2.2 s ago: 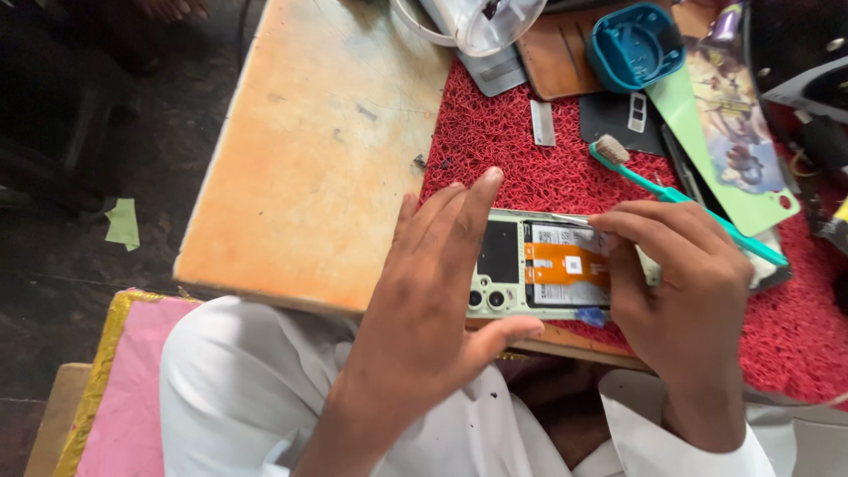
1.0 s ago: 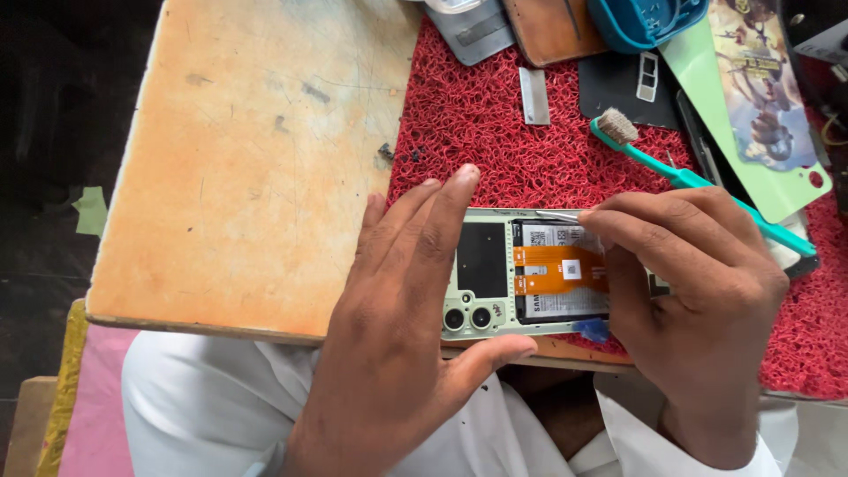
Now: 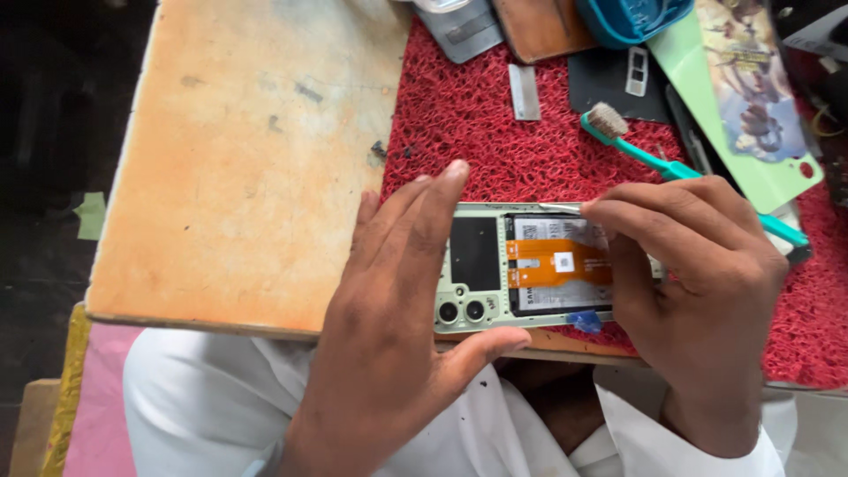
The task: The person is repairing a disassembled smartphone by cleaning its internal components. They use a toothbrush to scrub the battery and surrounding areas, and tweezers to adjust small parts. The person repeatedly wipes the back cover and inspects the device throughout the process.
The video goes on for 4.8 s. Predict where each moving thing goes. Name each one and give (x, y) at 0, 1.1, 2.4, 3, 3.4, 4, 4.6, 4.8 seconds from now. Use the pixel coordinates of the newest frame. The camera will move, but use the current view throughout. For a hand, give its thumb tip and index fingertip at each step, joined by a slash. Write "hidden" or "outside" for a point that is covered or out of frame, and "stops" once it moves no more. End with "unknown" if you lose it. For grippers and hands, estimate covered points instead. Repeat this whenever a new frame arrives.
metal tweezers: (572, 209) (563, 212) (568, 215) (563, 213) (562, 221) (550, 216) (544, 211) (540, 218)
right hand: (609, 217)/(589, 194) (602, 224)/(587, 203) (616, 235)/(598, 210) (605, 230)/(590, 200) (590, 237)/(570, 205) stops

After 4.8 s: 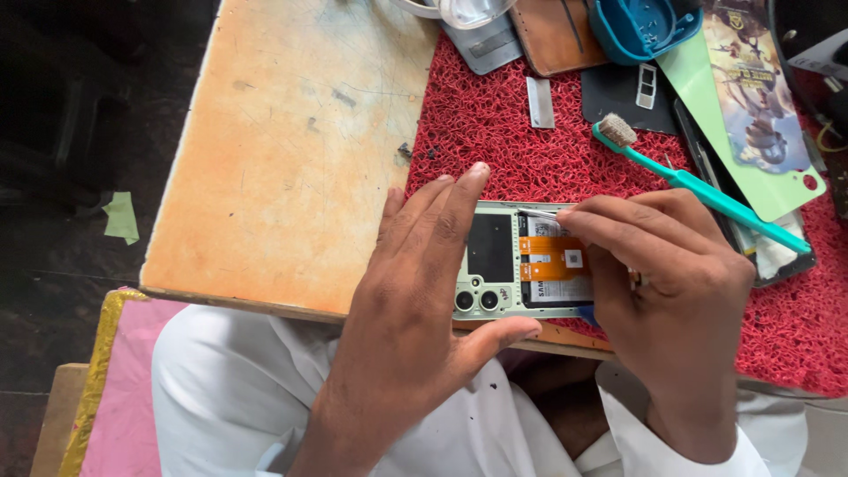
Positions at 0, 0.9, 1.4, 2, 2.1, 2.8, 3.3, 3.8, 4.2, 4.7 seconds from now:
light green smartphone with exposed battery: (546, 260) (550, 260) (553, 259) (546, 257) (551, 257) (552, 257) (556, 271) (572, 284) stops
metal tweezers: (551, 215) (551, 211) (551, 209) (540, 210) (549, 209) (545, 209) (582, 214) (609, 214) (607, 201) (598, 203)
left hand: (543, 336)/(470, 167) (543, 336)/(472, 164) (543, 334)/(474, 163) (546, 336)/(472, 163) (546, 332)/(474, 164) (548, 333)/(477, 160) (549, 337)/(534, 200) (537, 363)/(574, 181) (526, 343)/(544, 171) (554, 335)/(593, 156)
right hand: (595, 235)/(577, 206) (582, 230)/(562, 203) (584, 230)/(562, 197) (584, 230)/(561, 201) (583, 228)/(561, 199) (576, 227)/(555, 199) (611, 239)/(600, 215) (632, 228)/(619, 206) (628, 230)/(612, 194) (624, 233)/(611, 192)

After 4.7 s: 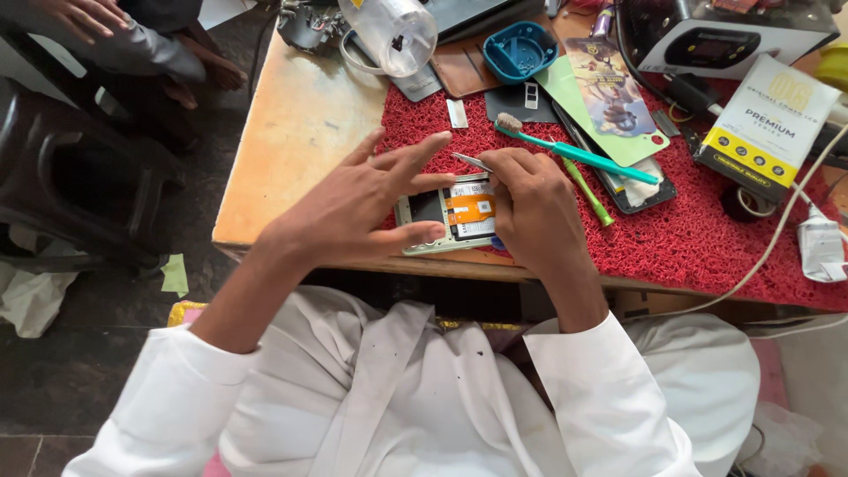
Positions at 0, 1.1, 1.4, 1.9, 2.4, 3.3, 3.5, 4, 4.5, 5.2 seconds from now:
light green smartphone with exposed battery: (462, 211) (465, 209) (468, 208) (474, 208) (476, 207) (472, 202) (471, 204) (485, 212) (465, 205) (475, 204)
metal tweezers: (478, 163) (494, 155) (501, 153) (523, 143) (525, 145) (524, 147) (521, 145) (556, 143) (545, 136) (539, 143)
left hand: (446, 236)/(444, 122) (432, 220)/(442, 122) (465, 213)/(477, 108) (459, 222)/(468, 130) (452, 219)/(464, 121) (427, 221)/(447, 129) (432, 218)/(448, 126) (487, 233)/(501, 119) (443, 231)/(443, 114) (430, 235)/(442, 124)
right hand: (502, 181)/(483, 154) (506, 167)/(497, 148) (511, 162)/(504, 142) (528, 155)/(521, 145) (532, 155)/(524, 146) (532, 155)/(524, 146) (526, 157)/(520, 150) (555, 147)/(546, 148) (548, 151)/(540, 155) (541, 154)/(536, 158)

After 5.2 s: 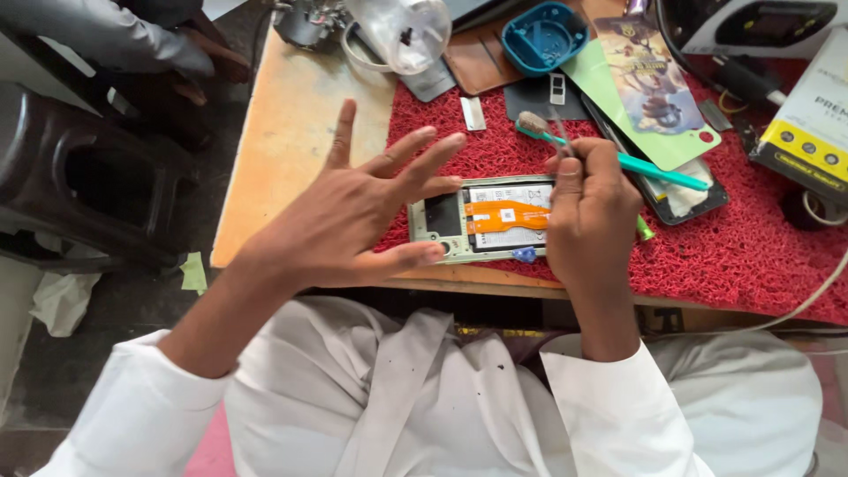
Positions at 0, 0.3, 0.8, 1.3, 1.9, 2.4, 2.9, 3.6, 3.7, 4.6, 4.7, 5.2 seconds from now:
metal tweezers: (563, 143) (545, 154) (535, 152) (533, 152) (543, 151) (573, 158) (592, 179) (623, 154) (619, 154) (622, 191) (620, 202) (616, 199)
left hand: (442, 258)/(450, 132) (458, 258)/(485, 145) (441, 257)/(472, 138) (441, 263)/(475, 146) (480, 255)/(501, 131) (342, 235)/(293, 116) (519, 280)/(502, 162) (567, 258)/(535, 131) (567, 258)/(530, 129) (573, 274)/(554, 144) (570, 267)/(563, 141) (552, 266)/(586, 142)
right hand: (566, 157)/(560, 160) (555, 157)/(555, 158) (552, 157)/(552, 158) (557, 155)/(554, 158) (559, 158)/(551, 167) (563, 153)/(555, 164) (569, 167)/(568, 180) (616, 149)/(623, 139) (617, 150)/(621, 139) (638, 194)/(643, 177) (633, 208)/(640, 191) (629, 221)/(633, 205)

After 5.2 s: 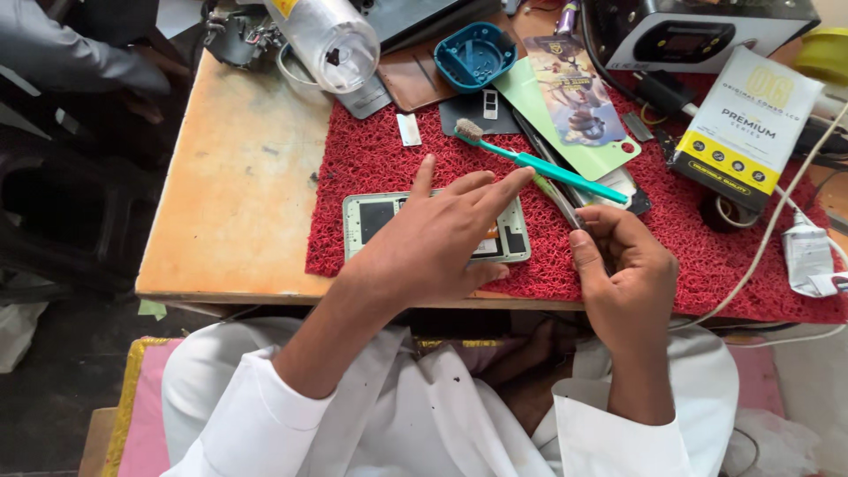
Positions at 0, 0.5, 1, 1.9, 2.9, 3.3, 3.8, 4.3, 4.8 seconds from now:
light green smartphone with exposed battery: (436, 229) (436, 229) (436, 229) (452, 225) (482, 253) (476, 255) stops
metal tweezers: (567, 209) (576, 205) (570, 225) (499, 133) stops
left hand: (502, 278)/(527, 159) (504, 273)/(507, 142) (431, 284)/(377, 150) (415, 274)/(394, 149) (458, 278)/(467, 245) (481, 281)/(462, 242) (480, 267)/(468, 239) (485, 256)/(466, 233) (484, 285)/(469, 251)
right hand: (574, 232)/(578, 216) (585, 227)/(591, 212) (568, 231)/(579, 201) (514, 184)/(502, 180) (545, 275)/(532, 246) (527, 289)/(515, 242) (518, 287)/(506, 248) (508, 280)/(502, 244) (501, 294)/(508, 259)

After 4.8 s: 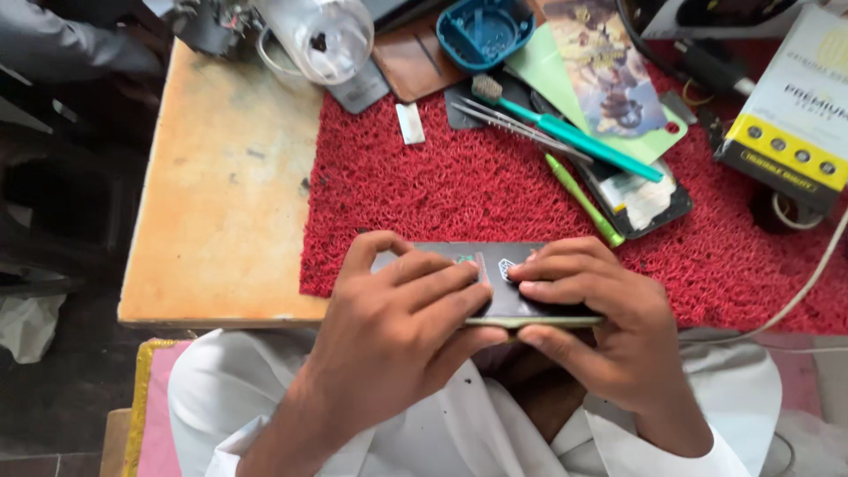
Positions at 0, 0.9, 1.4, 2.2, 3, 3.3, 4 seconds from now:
light green smartphone with exposed battery: (488, 284) (467, 276) (475, 222) (463, 288) (458, 256) (474, 258) (480, 262)
left hand: (499, 336)/(480, 293) (485, 313)/(468, 281) (497, 197)/(471, 170) (428, 276)/(425, 234) (429, 254)/(398, 181) (448, 273)/(444, 232) (474, 296)/(491, 261)
right hand: (519, 335)/(528, 294) (500, 324)/(525, 281) (554, 209)/(561, 172) (569, 313)/(581, 239) (539, 254)/(552, 219) (535, 264)/(550, 231) (534, 291)/(551, 251)

